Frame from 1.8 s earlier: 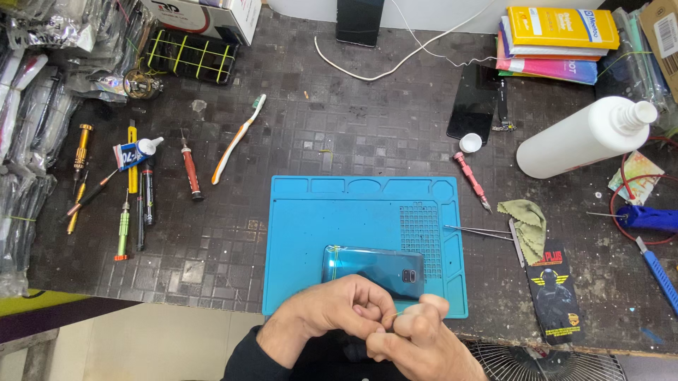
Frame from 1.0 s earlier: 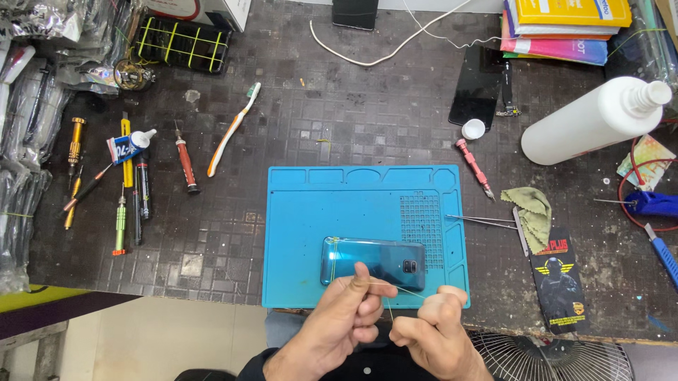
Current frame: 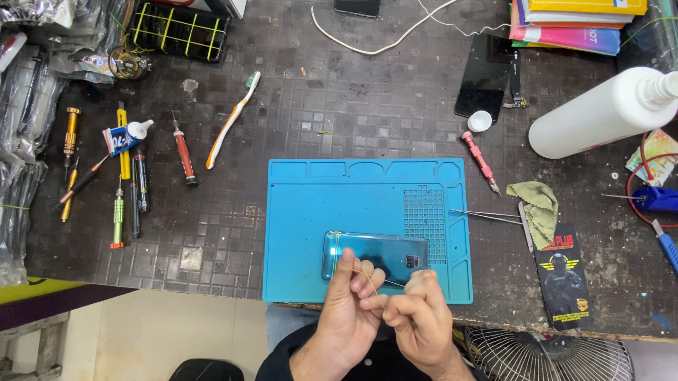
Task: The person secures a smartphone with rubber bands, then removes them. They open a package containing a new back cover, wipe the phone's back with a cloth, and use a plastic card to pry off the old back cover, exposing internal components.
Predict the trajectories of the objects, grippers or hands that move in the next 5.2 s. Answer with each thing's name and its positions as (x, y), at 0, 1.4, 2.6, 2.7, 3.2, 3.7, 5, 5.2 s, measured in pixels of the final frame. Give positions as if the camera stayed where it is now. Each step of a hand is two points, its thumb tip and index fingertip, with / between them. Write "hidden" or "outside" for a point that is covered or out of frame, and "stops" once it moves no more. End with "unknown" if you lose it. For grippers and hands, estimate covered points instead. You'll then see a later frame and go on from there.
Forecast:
yellow-green rubber band: (390, 285) hidden (395, 281) (392, 279) (377, 278) (406, 281) hidden hidden
left hand: (342, 249)/(354, 282) (397, 298)/(398, 288) (386, 280)/(386, 282) (378, 271)/(377, 274) (338, 251)/(340, 256) (403, 275)/(392, 272) (400, 269)/(387, 221) (398, 275)/(393, 221)
right hand: (377, 315)/(389, 309) (395, 296)/(393, 302) (398, 294)/(405, 277) (401, 289)/(409, 274) (415, 305)/(417, 300) (435, 318)/(416, 306) (479, 265)/(468, 226) (480, 251)/(486, 234)

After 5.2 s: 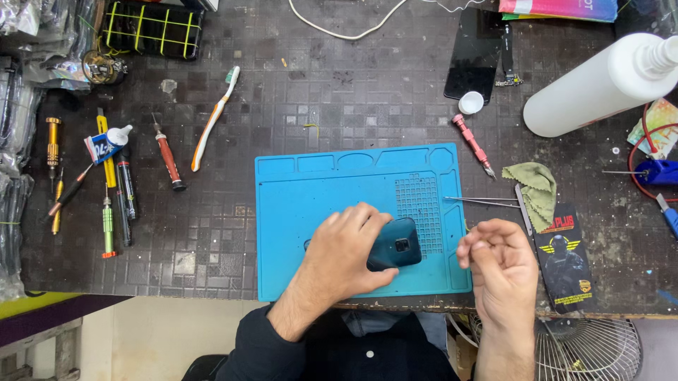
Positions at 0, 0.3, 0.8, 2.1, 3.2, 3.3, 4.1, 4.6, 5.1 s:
teal smartphone: (373, 248) (367, 243) (362, 247) (362, 247) (367, 247) (368, 255) (375, 273) (368, 259) (369, 269)
yellow-green rubber band: hidden hidden (445, 261) (394, 262) (399, 250) (391, 261) (406, 273) (401, 250) hidden
left hand: (393, 273)/(385, 218) (408, 274)/(402, 213) (429, 267)/(429, 262) (329, 209)/(326, 213) (386, 215)/(387, 213) (382, 213)/(380, 216) (405, 243)/(400, 245) (407, 231)/(403, 229) (411, 232)/(412, 234)
right hand: (477, 242)/(482, 225) (483, 250)/(480, 237) (464, 262)/(462, 243) (477, 320)/(482, 340) (412, 310)/(410, 318) (421, 314)/(429, 331) (431, 249)/(422, 247) (409, 266)/(403, 258) (417, 279)/(405, 268)

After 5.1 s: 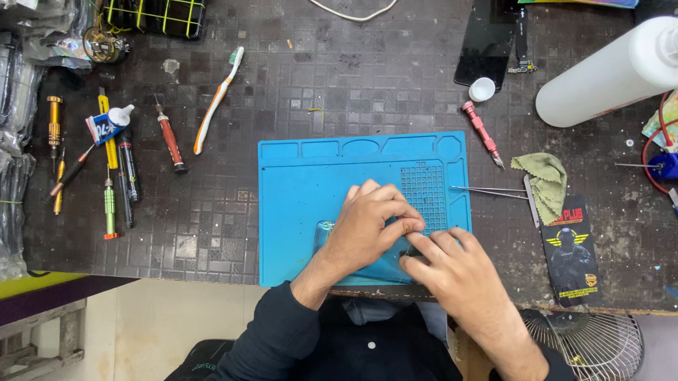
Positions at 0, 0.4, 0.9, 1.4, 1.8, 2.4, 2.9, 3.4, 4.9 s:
teal smartphone: (373, 259) (369, 256) (373, 245) (375, 243) stops
left hand: (417, 224)/(418, 225) (420, 232)/(419, 229) (407, 247)/(423, 229) (415, 244)/(413, 238) (414, 242)/(413, 230) (417, 241)/(411, 233) (416, 240)/(409, 234) (418, 237)/(412, 229) (413, 231)/(408, 232)
right hand: (421, 271)/(409, 259) (423, 266)/(411, 263) (423, 254)/(417, 248) (426, 245)/(422, 244) (431, 236)/(422, 237) (436, 234)/(427, 238) (438, 240)/(429, 245) (438, 236)/(430, 241) (422, 230)/(426, 229)

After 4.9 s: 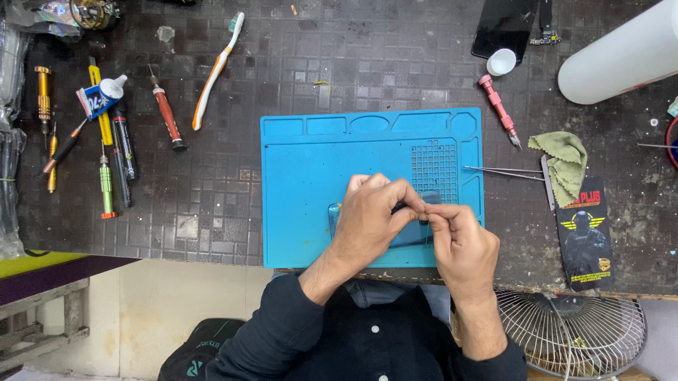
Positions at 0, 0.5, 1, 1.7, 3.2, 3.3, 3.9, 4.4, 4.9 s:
yellow-green rubber band: (424, 215) (428, 217) (429, 223) (432, 217) (424, 226) (422, 225) (429, 223) (433, 225) (437, 227)
left hand: (423, 211)/(417, 212) (412, 214)/(424, 204) (438, 203)/(416, 195) (440, 228)/(429, 200) (409, 201)/(401, 196) (405, 205)/(398, 201) (420, 221)/(410, 211) (420, 229)/(429, 232) (425, 233)/(417, 230)
right hand: (432, 210)/(436, 209) (432, 215)/(441, 214) (441, 226)/(443, 225) (440, 213)/(434, 208) (440, 254)/(446, 244) (436, 247)/(443, 237) (425, 227)/(431, 220) (409, 246)/(416, 238) (429, 243)/(436, 247)

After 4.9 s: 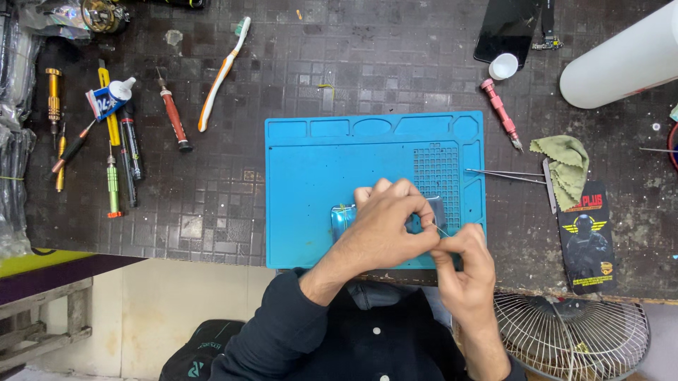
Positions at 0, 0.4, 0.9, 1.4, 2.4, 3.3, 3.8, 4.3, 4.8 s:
teal smartphone: (389, 225) (392, 231) (389, 234) (387, 226) (387, 220) (390, 218) (396, 225) (380, 202) (379, 205)
yellow-green rubber band: (440, 231) (446, 243) (437, 243) (434, 232) (433, 221) (409, 215) (423, 220) (396, 179) (388, 169)
left hand: (428, 236)/(420, 233) (421, 234)/(432, 243) (422, 251)/(413, 246) (438, 222)/(408, 235) (433, 225)/(428, 220) (385, 188)/(378, 184) (413, 257)/(399, 189) (393, 214)/(406, 171) (355, 149)/(427, 168)
right hand: (432, 246)/(438, 250) (415, 255)/(422, 254) (410, 268)/(408, 261) (435, 239)/(443, 240) (432, 225)/(440, 226) (452, 268)/(456, 267) (445, 265)/(456, 268) (443, 262)/(456, 269) (448, 251)/(459, 255)

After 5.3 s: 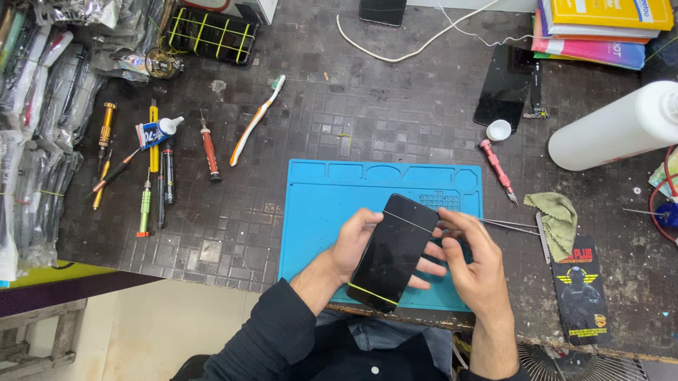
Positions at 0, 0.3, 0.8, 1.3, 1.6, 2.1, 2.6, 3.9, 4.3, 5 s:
teal smartphone: (393, 252) (394, 255) (398, 254) (393, 250) (395, 251) (393, 252) (394, 270) (387, 257) (398, 239) (382, 223)
yellow-green rubber band: (408, 221) (410, 226) (415, 230) (407, 226) (410, 225) (409, 220) (421, 246) (399, 219) (393, 204) (389, 187)
left hand: (383, 212)/(439, 230) (386, 218)/(437, 232) (389, 220)/(437, 241) (380, 213)/(431, 235) (380, 208)/(431, 233) (374, 198)/(432, 226) (400, 220)/(438, 270) (371, 215)/(430, 222) (391, 214)/(404, 200) (382, 189)/(408, 182)
right hand: (445, 237)/(443, 211) (440, 243)/(447, 215) (439, 243)/(447, 213) (440, 241)/(437, 229) (441, 241)/(439, 231) (443, 240)/(457, 214) (434, 269)/(438, 229) (462, 262)/(445, 230) (456, 248)/(440, 229) (448, 241)/(438, 229)

